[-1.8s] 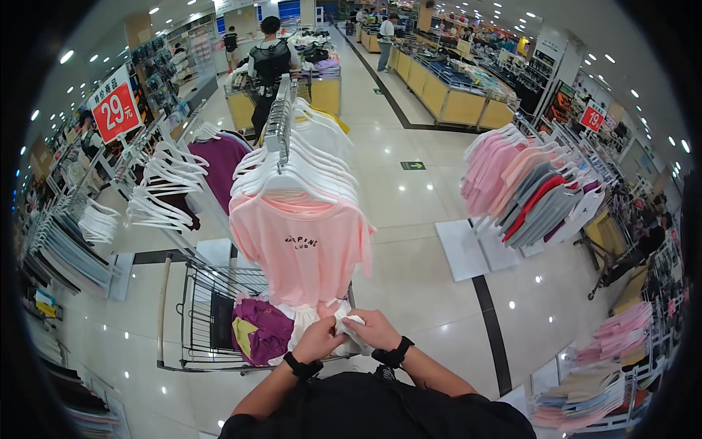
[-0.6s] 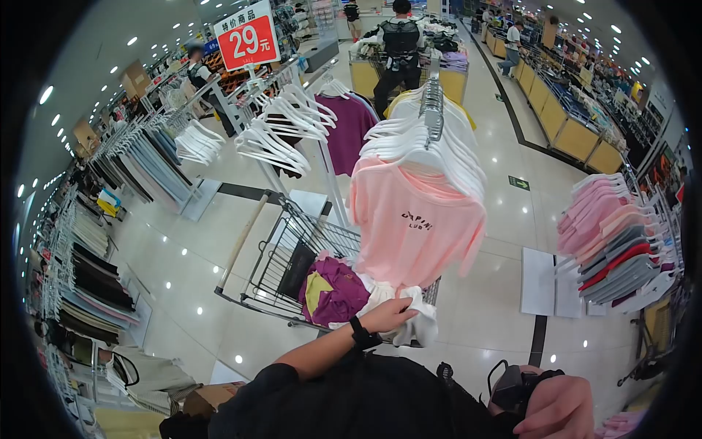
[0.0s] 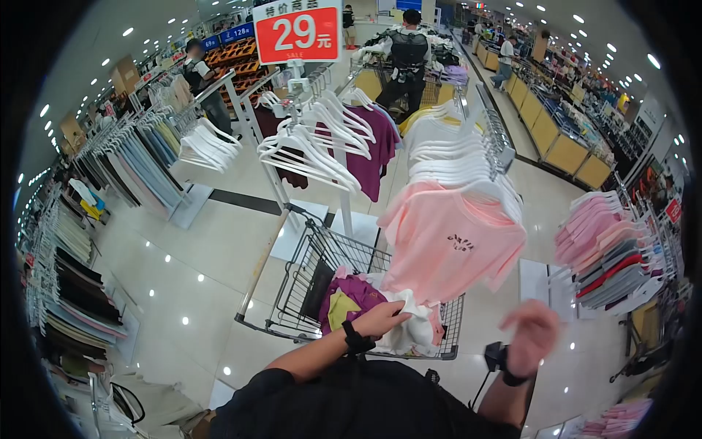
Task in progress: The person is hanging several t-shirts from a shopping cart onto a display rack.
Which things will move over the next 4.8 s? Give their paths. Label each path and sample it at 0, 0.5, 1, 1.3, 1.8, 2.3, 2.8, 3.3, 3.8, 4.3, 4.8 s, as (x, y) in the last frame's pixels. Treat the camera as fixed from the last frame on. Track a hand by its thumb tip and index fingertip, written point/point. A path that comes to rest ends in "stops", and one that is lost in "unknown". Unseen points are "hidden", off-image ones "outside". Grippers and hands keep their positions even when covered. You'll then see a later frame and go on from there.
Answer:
white t-shirt: (412, 326) (382, 312) (381, 304) (369, 287) (384, 292) (421, 284) (401, 282) (360, 284) (363, 286) (349, 298) (363, 303)
left hand: (410, 316)/(402, 317) (376, 318)/(383, 315) (352, 298)/(354, 292) (331, 262)/(336, 256) (364, 301)/(361, 287) (379, 289)/(384, 285) (370, 271)/(373, 253) (359, 276)/(367, 269) (323, 243)/(332, 244) (346, 274)/(354, 273) (359, 282)/(367, 280)
right hand: (523, 331)/(527, 302) (376, 331)/(386, 323) (396, 308)/(404, 311) (418, 295)/(424, 298) (413, 272)/(403, 272) (477, 276)/(461, 262) (450, 279)/(435, 276) (377, 311)/(399, 281) (415, 297)/(416, 294) outside (456, 396)/(459, 402)

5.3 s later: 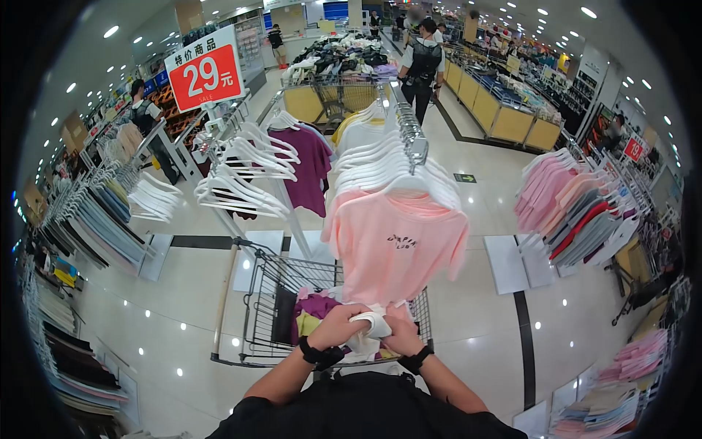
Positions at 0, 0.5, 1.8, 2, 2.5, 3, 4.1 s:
white t-shirt: (369, 331) (417, 314) (439, 326) (437, 328) (435, 322) (434, 322) (488, 235)
left hand: (367, 325)/(372, 319) (395, 296)/(401, 298) (444, 288)/(443, 291) (434, 291)/(434, 294) (434, 283)/(435, 286) (435, 280)/(436, 284) (463, 202)/(464, 196)
right hand: (376, 338)/(374, 325) (443, 305)/(441, 306) (446, 306)/(440, 303) (463, 294)/(458, 296) (439, 306)/(432, 308) (437, 313)/(433, 308) (534, 194)/(528, 189)

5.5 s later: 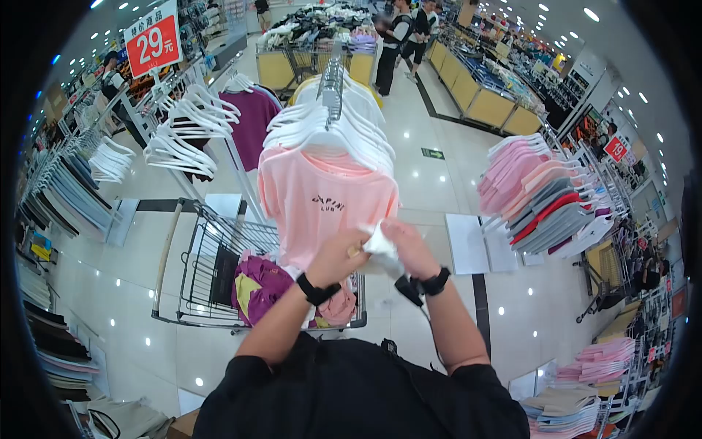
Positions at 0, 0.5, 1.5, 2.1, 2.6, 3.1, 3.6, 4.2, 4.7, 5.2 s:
white t-shirt: (380, 250) (357, 308) (261, 308) (234, 291) (263, 311) (288, 317) (323, 309) (234, 284) (253, 302) (229, 293)
white clothes hanger: (178, 158) (178, 158) (178, 158) (178, 158) (182, 153) (175, 153) (172, 171) (199, 247) (214, 251) (211, 221)
left hand: (369, 254)/(370, 239) (355, 284)/(357, 293) (255, 305)/(255, 303) (200, 255)/(203, 251) (194, 157)/(198, 162) (181, 147)/(183, 159) (179, 170)/(179, 173) (214, 250)/(223, 258) (205, 277)/(225, 266) (250, 286)/(258, 280)
right hand: (384, 224)/(371, 230) (367, 301)/(366, 294) (272, 289)/(275, 296) (289, 285)/(292, 289) (287, 290)/(292, 286) (328, 324)/(330, 309) (369, 308)/(370, 298) (254, 261)/(257, 261) (277, 254)/(279, 262) (221, 261)/(221, 263)

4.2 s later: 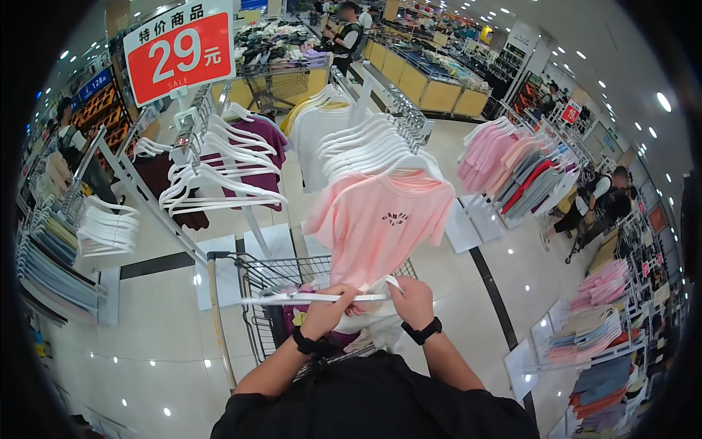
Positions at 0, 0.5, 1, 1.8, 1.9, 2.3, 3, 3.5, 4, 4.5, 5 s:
white t-shirt: (375, 315) (387, 324) (368, 325) (338, 324) (339, 325) (348, 322) (364, 334) (315, 359) (216, 413) (129, 428) (168, 383)
white clothes hanger: (313, 297) (332, 294) (306, 265) (339, 296) (341, 294) (353, 291) (367, 316) (293, 348) (187, 411) (123, 433) (153, 384)
left hand: (351, 291)/(359, 295) (363, 320)/(375, 301) (372, 314)/(373, 305) (268, 289)/(277, 290) (267, 286)/(278, 287) (283, 287)/(293, 290) (332, 342)/(321, 324) (249, 406)/(247, 411) outside unknown
right hand: (393, 285)/(392, 284) (399, 273)/(396, 280) (373, 297)/(363, 300) (396, 311)/(393, 307) (401, 307)/(399, 303) (419, 305)/(417, 302) (427, 314)/(427, 306) (360, 351)/(352, 343) outside/(202, 427) (213, 377)/(211, 372) (154, 384)/(150, 371)

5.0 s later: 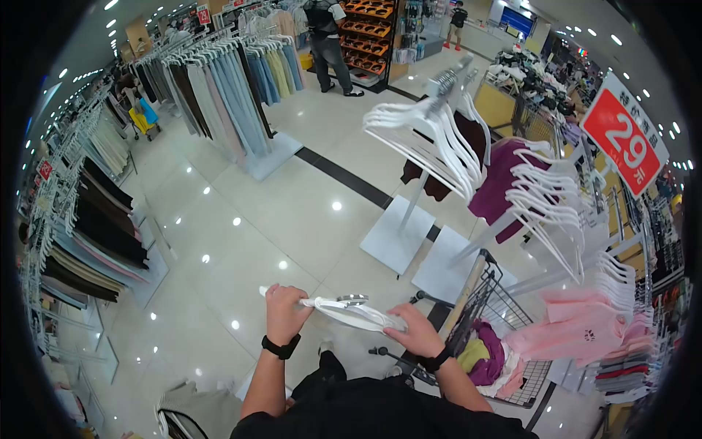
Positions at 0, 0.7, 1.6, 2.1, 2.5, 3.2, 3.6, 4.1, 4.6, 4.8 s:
white t-shirt: (351, 316) (354, 242) (412, 150) (428, 151) (426, 153) (419, 186) stops
white clothes hanger: (338, 307) (354, 230) (404, 151) (423, 139) (424, 130) (446, 157) stops
left hand: (311, 305)/(305, 300) (311, 216)/(305, 215) (373, 138)/(358, 135) (390, 129)/(383, 124) (385, 128)/(382, 118) (355, 219)/(355, 214) (361, 301)/(365, 294) (412, 405)/(416, 397) (482, 404)/(481, 402) (488, 348)/(484, 339)
right hand: (387, 331)/(391, 314) (399, 237)/(400, 237) (440, 126)/(449, 99) (457, 125)/(463, 117) (467, 140)/(470, 135) (449, 255)/(458, 254) (374, 327)/(379, 325) (405, 424)/(410, 422) outside outside

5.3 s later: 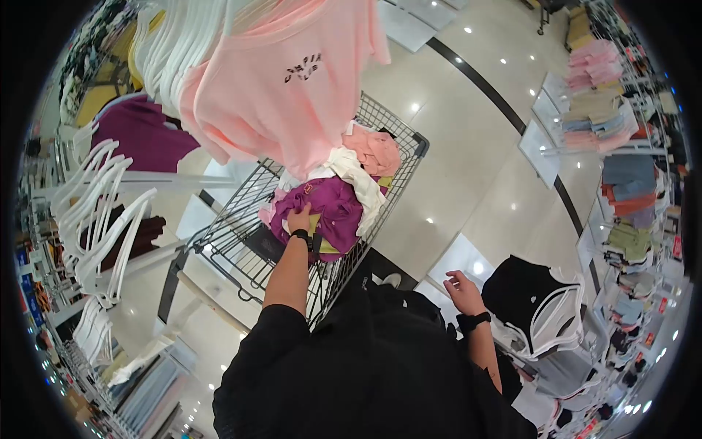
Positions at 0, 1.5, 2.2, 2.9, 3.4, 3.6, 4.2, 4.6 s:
white t-shirt: (355, 179) (337, 145) (404, 255) (375, 315) (401, 339) (389, 383) outside outside
left hand: (309, 204)/(288, 208) (309, 184)/(305, 168) (418, 274)/(398, 250) (320, 339)/(322, 319) (327, 388)/(328, 377) (317, 426)/(316, 417) outside outside
right hand: (446, 283)/(449, 276) (484, 151)/(478, 147) (372, 196)/(353, 188) (423, 289)/(410, 280) (491, 271)/(469, 259) (472, 305)/(457, 270) (338, 428)/(317, 422) outside

